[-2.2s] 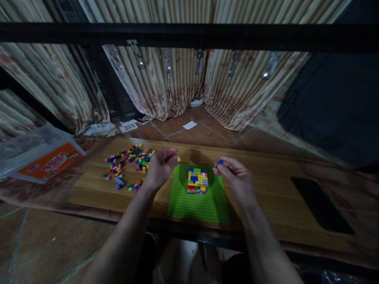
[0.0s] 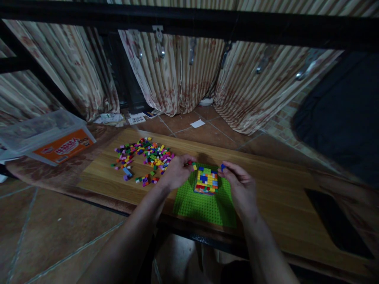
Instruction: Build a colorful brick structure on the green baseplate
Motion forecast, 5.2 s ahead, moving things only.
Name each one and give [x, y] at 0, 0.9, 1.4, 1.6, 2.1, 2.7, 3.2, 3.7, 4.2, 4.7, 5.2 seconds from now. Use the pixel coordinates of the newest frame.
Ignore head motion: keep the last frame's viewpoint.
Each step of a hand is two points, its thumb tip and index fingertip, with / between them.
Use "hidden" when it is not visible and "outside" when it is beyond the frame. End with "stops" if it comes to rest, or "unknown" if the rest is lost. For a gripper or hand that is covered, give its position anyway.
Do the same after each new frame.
small red brick: [189, 163] hidden hidden [217, 172] [218, 175] [215, 171] stops
small blue brick: [223, 166] hidden hidden hidden hidden [230, 178] hidden hidden hidden hidden [228, 175]
small yellow brick: [195, 167] [197, 173] hidden hidden hidden [195, 175] [193, 175] [192, 175] [190, 172] hidden hidden
left hand: [194, 168]/[198, 164] [203, 167]/[208, 162] [217, 174]/[215, 164] [218, 171]/[215, 164] [218, 178]/[217, 165] [204, 167]/[202, 163] [201, 169]/[201, 164] [199, 168]/[200, 165] [196, 165]/[198, 162] [196, 164]/[198, 162] [200, 167]/[204, 169]
right hand: [224, 170]/[223, 163] [225, 168]/[222, 166] [216, 177]/[210, 173] [217, 176]/[214, 172] [218, 179]/[211, 173] [213, 175]/[213, 170] [210, 175]/[210, 170] [214, 170]/[212, 169] [214, 174]/[212, 170] stops

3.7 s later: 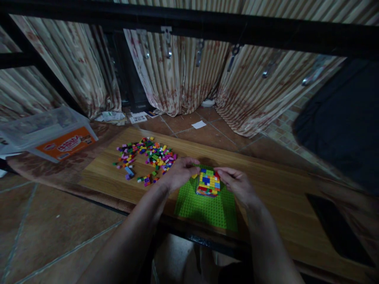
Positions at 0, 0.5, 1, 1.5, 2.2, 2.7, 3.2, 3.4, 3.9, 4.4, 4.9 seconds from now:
small green brick: hidden [197, 168] [197, 171] hidden hidden hidden hidden hidden hidden hidden [206, 171]
right hand: [217, 172]/[214, 171] [217, 176]/[214, 171] [214, 177]/[214, 174] [214, 176]/[213, 173] [213, 175]/[212, 174] [211, 175]/[210, 172] [211, 177]/[210, 169] [220, 172]/[218, 167] [214, 173]/[213, 172] stops

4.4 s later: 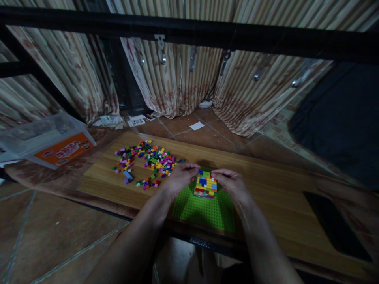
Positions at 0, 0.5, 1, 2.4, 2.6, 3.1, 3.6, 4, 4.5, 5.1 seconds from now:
left hand: [201, 171]/[203, 170] [207, 171]/[207, 168] [208, 167]/[206, 173] [197, 174]/[200, 177] [198, 175]/[200, 178] [198, 174]/[201, 177] stops
right hand: [212, 174]/[212, 173] [210, 175]/[206, 172] [212, 177]/[209, 174] [207, 176]/[204, 174] [205, 176]/[201, 174] [204, 177]/[200, 177] [205, 178]/[200, 175] [205, 175]/[201, 175] [210, 172]/[207, 171] [211, 172]/[208, 172]

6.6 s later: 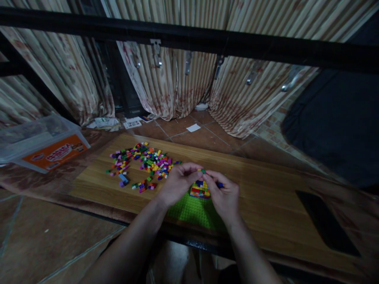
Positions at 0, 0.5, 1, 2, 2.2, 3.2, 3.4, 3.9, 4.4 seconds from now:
small blue brick: [220, 185] hidden hidden [221, 181] [218, 175] [222, 173] [220, 173] [213, 175] [213, 176]
right hand: [206, 177]/[203, 174] [208, 176]/[204, 176] [199, 177]/[195, 173] [218, 167]/[214, 168] [219, 172]/[218, 168] [223, 172]/[222, 168] [219, 175]/[219, 167] [215, 178]/[212, 166] [216, 180]/[210, 170]

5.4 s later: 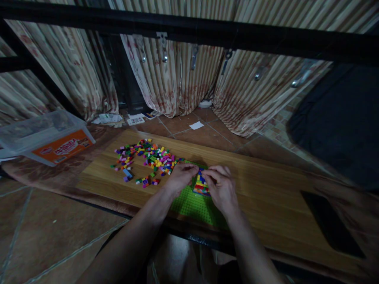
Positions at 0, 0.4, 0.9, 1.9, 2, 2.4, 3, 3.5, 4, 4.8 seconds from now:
small yellow brick: hidden hidden hidden hidden hidden hidden [188, 163] [203, 171] [207, 170] [189, 160]
left hand: [202, 168]/[200, 171] [202, 171]/[201, 171] [201, 171]/[201, 170] [201, 172]/[201, 172] [200, 170]/[201, 172] [202, 171]/[202, 171] [189, 155]/[196, 158] [211, 175]/[210, 166] [209, 172]/[207, 167] [191, 160]/[191, 159]
right hand: [204, 175]/[199, 175] [205, 174]/[201, 176] [204, 174]/[201, 176] [203, 172]/[204, 167] [203, 172]/[204, 168] [203, 171]/[204, 167] [223, 166]/[220, 163] [208, 174]/[203, 170] [210, 176]/[208, 171] [217, 175]/[211, 172]

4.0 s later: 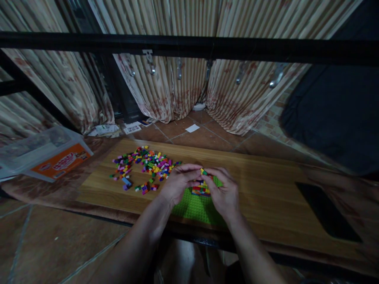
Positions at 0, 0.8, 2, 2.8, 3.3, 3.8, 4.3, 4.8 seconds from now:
small yellow brick: [202, 171] [184, 163] [193, 174] [197, 171] [204, 179] [210, 184] hidden hidden
left hand: [203, 173]/[202, 169] [186, 163]/[186, 162] [192, 174]/[196, 173] [197, 172]/[197, 169] [205, 175]/[205, 173] [194, 169]/[195, 166] [205, 175]/[203, 171] [204, 175]/[205, 172]
right hand: [205, 176]/[202, 172] [212, 175]/[206, 173] [204, 180]/[201, 179] [212, 176]/[208, 171] [206, 182]/[202, 180] [210, 179]/[208, 179] [208, 177]/[208, 175] [206, 179]/[207, 174]

